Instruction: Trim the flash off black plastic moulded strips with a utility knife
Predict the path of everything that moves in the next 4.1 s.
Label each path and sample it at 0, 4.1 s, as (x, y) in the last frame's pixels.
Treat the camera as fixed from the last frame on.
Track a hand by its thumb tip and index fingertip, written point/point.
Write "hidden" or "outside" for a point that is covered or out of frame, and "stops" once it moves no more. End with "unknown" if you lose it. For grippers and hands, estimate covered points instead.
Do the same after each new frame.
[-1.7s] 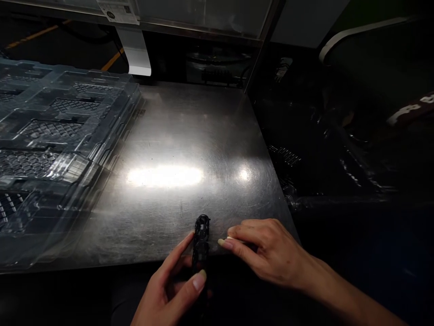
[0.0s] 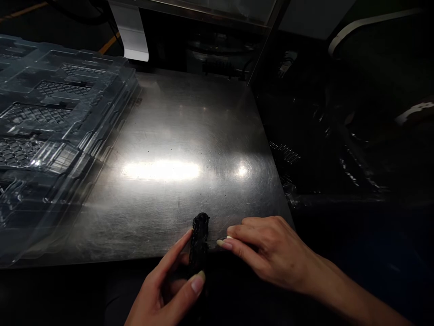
black plastic moulded strip: (199, 250) (203, 259)
slim utility knife: (229, 239) (226, 202)
left hand: (200, 267)/(192, 234) (204, 299)/(198, 249)
right hand: (226, 242)/(242, 256) (207, 203)/(210, 210)

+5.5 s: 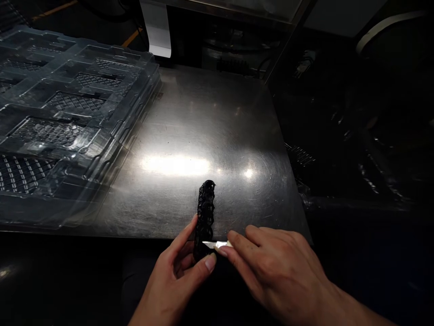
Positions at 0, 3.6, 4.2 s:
slim utility knife: (225, 244) (263, 232) (267, 232)
right hand: (226, 251)/(233, 253) (242, 213)/(231, 206) (230, 230)/(223, 245)

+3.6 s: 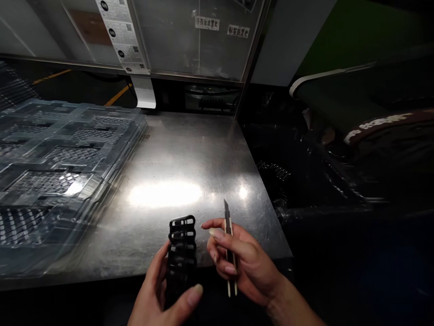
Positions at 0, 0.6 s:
right hand: (211, 233)/(205, 229) (199, 249)/(197, 265)

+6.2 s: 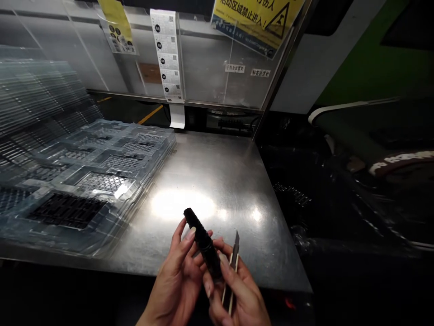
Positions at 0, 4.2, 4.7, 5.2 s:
black plastic moulded strip: (203, 244) hidden (199, 302) (202, 295)
slim utility knife: (232, 272) (228, 270) (239, 239) (232, 253)
right hand: (228, 256)/(207, 243) (227, 271)/(217, 276) (237, 242)/(236, 256) (212, 257)/(224, 290)

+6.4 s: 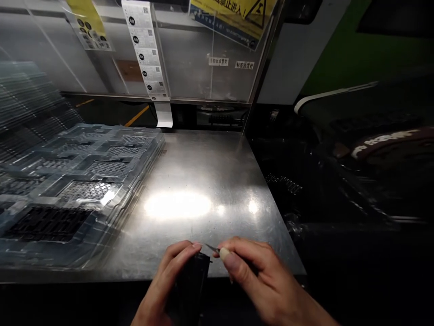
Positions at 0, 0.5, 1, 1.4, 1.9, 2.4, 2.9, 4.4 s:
black plastic moulded strip: (194, 288) (201, 293) (205, 275) (206, 271) (195, 266) (197, 265) (196, 264) (187, 252)
slim utility knife: (225, 256) (231, 251) (231, 245) (227, 249) (221, 260) (221, 260) (222, 263) (207, 279)
right hand: (223, 253)/(215, 272) (203, 254)/(214, 261) (215, 224)/(223, 247) (206, 253)/(206, 232) (217, 264)/(213, 274) (219, 261)/(217, 269) (218, 263)/(224, 273) (206, 281)/(217, 308)

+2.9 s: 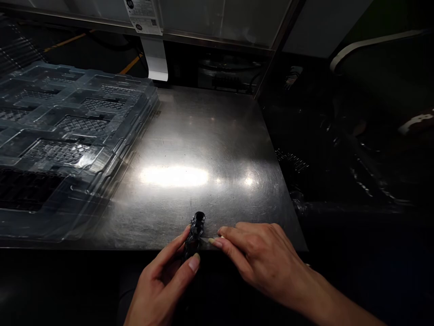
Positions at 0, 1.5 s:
black plastic moulded strip: (193, 241) (183, 229)
slim utility knife: (222, 240) (206, 259)
left hand: (198, 252)/(192, 229) (180, 226)/(180, 211)
right hand: (218, 241)/(224, 249) (204, 262)/(216, 289)

